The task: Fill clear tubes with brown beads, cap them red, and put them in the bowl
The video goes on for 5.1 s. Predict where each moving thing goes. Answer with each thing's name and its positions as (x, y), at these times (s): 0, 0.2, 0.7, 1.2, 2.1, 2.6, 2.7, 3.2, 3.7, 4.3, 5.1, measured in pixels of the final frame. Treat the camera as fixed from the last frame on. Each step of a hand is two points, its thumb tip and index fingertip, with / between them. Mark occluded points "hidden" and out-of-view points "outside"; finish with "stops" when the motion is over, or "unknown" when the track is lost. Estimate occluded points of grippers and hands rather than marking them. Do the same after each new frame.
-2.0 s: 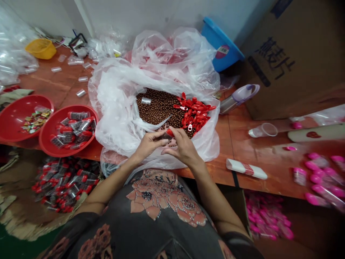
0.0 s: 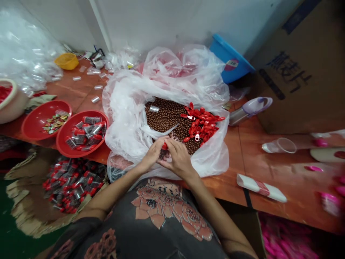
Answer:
clear plastic tube: (164, 153) (111, 126) hidden hidden hidden hidden hidden hidden hidden hidden hidden
red cap: (165, 146) (111, 117) hidden hidden hidden hidden hidden hidden hidden hidden hidden
clear plastic tube: (155, 109) (155, 109) (155, 109) (156, 110) (175, 116) (180, 115) (179, 115) (174, 121) (173, 130) (176, 143) (177, 148)
red cap: hidden hidden hidden hidden hidden hidden hidden (187, 119) (193, 125) (185, 137) (181, 141)
left hand: (165, 137)/(170, 137) (105, 115)/(113, 112) (77, 115)/(87, 120) (153, 107)/(155, 107) (178, 117)/(179, 115) (183, 116)/(183, 113) (183, 116)/(182, 113) (174, 124)/(174, 118) (173, 134)/(172, 128) (176, 149)/(179, 141) (177, 147)/(178, 144)
right hand: (159, 160)/(164, 139) (163, 156)/(166, 137) (168, 156)/(165, 146) (168, 153)/(165, 145) (182, 142)/(178, 136) (186, 137)/(182, 131) (188, 135)/(184, 130) (191, 122)/(188, 120) (191, 127)/(193, 126) (187, 140)/(191, 139) (172, 156)/(182, 139)

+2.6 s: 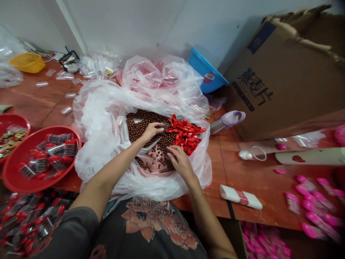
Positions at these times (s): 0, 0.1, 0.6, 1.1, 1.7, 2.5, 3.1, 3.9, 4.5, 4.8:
clear plastic tube: (163, 127) (162, 128) (156, 136) (155, 147) (159, 161) (160, 168) (153, 171) (154, 174) (112, 162) (33, 161)
red cap: hidden hidden (171, 132) (175, 144) (167, 160) (162, 166) (158, 167) (153, 171) (103, 160) (26, 155)
left hand: (166, 130)/(166, 126) (165, 131)/(165, 127) (156, 143)/(155, 135) (155, 157)/(154, 147) (158, 175)/(161, 162) (158, 176)/(160, 167) (154, 162)/(162, 157) (153, 162)/(160, 164) (94, 160)/(108, 150) (32, 152)/(36, 146)
right hand: (170, 153)/(165, 147) (172, 151)/(167, 145) (174, 135)/(171, 132) (173, 146)/(175, 144) (168, 164)/(173, 163) (153, 182)/(163, 164) (168, 168)/(168, 160) (146, 182)/(150, 162) (140, 184)/(140, 165) (140, 184)/(136, 171)

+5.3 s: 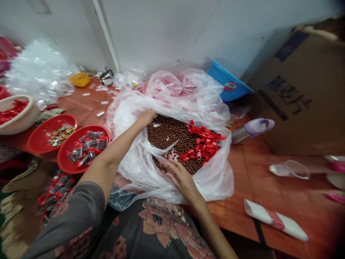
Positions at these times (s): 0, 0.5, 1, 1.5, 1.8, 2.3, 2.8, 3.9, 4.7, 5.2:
clear plastic tube: hidden (164, 131) (180, 135) (185, 132) (183, 135) (178, 149) (174, 157) (173, 170) (170, 167) (175, 167)
red cap: hidden hidden hidden hidden (186, 159) (192, 159) (192, 162) (178, 166) (172, 160) (180, 161)
left hand: (153, 117)/(158, 116) (164, 133)/(167, 129) (184, 136)/(182, 133) (189, 135)/(187, 130) (187, 137)/(185, 132) (178, 153)/(179, 144) (175, 162)/(177, 152) (174, 157)/(179, 158) (168, 153)/(177, 152) (177, 155)/(186, 154)
right hand: (169, 174)/(166, 162) (188, 159)/(185, 151) (183, 161)/(181, 157) (181, 163)/(180, 160) (186, 164)/(184, 154) (192, 163)/(194, 152) (190, 165)/(195, 162) (167, 175)/(174, 158) (178, 157)/(178, 156) (188, 154)/(188, 153)

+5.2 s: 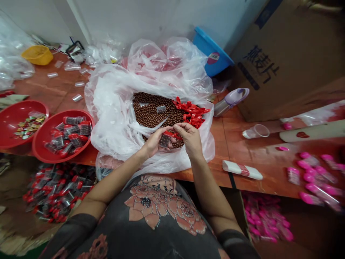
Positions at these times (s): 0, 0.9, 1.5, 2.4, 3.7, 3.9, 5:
clear plastic tube: (164, 141) (164, 136) (159, 137) (166, 141) (72, 129) hidden hidden
red cap: (169, 134) (169, 128) (164, 130) (170, 133) (76, 121) hidden hidden
clear plastic tube: (161, 109) (161, 109) (161, 109) (161, 109) (161, 109) (161, 109) (170, 106)
left hand: (166, 129)/(174, 127) (162, 124)/(171, 122) (158, 123)/(166, 129) (166, 124)/(176, 132) (74, 119)/(82, 119) (62, 115)/(71, 119) (172, 108)/(171, 108)
right hand: (175, 126)/(175, 125) (184, 124)/(180, 120) (174, 127)/(171, 127) (174, 136)/(173, 128) (157, 145)/(156, 132) (168, 141)/(167, 132) (176, 142)/(172, 136)

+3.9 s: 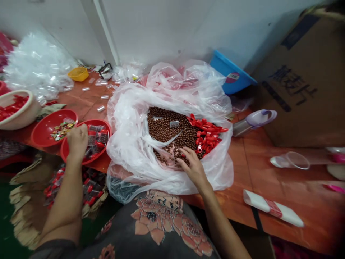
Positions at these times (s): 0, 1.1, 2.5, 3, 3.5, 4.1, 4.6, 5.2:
clear plastic tube: (174, 124) (186, 121) (177, 142) (183, 146) (182, 158) (186, 158) (179, 167) (171, 168)
red cap: hidden (191, 155) (192, 156) (195, 156) (190, 153) (188, 151) (182, 157) (172, 159)
left hand: (89, 124)/(95, 128) (186, 124)/(185, 123) (177, 148)/(176, 139) (181, 153)/(183, 143) (183, 161)/(186, 154) (185, 163)/(184, 155) (173, 146)/(182, 156) (172, 151)/(180, 149)
right hand: (180, 158)/(179, 148) (188, 160)/(184, 152) (190, 158)/(192, 151) (195, 154)/(194, 148) (193, 158)/(190, 149) (180, 164)/(185, 148) (174, 171)/(180, 153) (167, 172)/(172, 158)

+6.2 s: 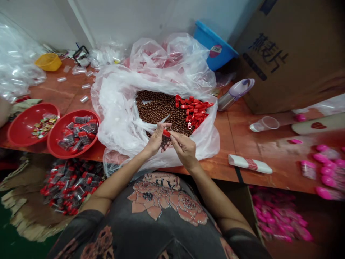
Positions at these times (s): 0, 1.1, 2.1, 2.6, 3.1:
clear plastic tube: (165, 140) (159, 134) (161, 141) (123, 137) hidden
red cap: (167, 134) (163, 125) (162, 133) (123, 131) hidden
red plastic bowl: (74, 134) (74, 134) (74, 134) (74, 134) (84, 136)
left hand: (160, 121)/(172, 125) (152, 121)/(168, 125) (161, 124)/(165, 131) (115, 127)/(126, 126) (69, 156)/(73, 156)
right hand: (172, 138)/(166, 131) (176, 128)/(176, 125) (156, 145)/(161, 127) (143, 153)/(143, 133) (146, 158)/(142, 144)

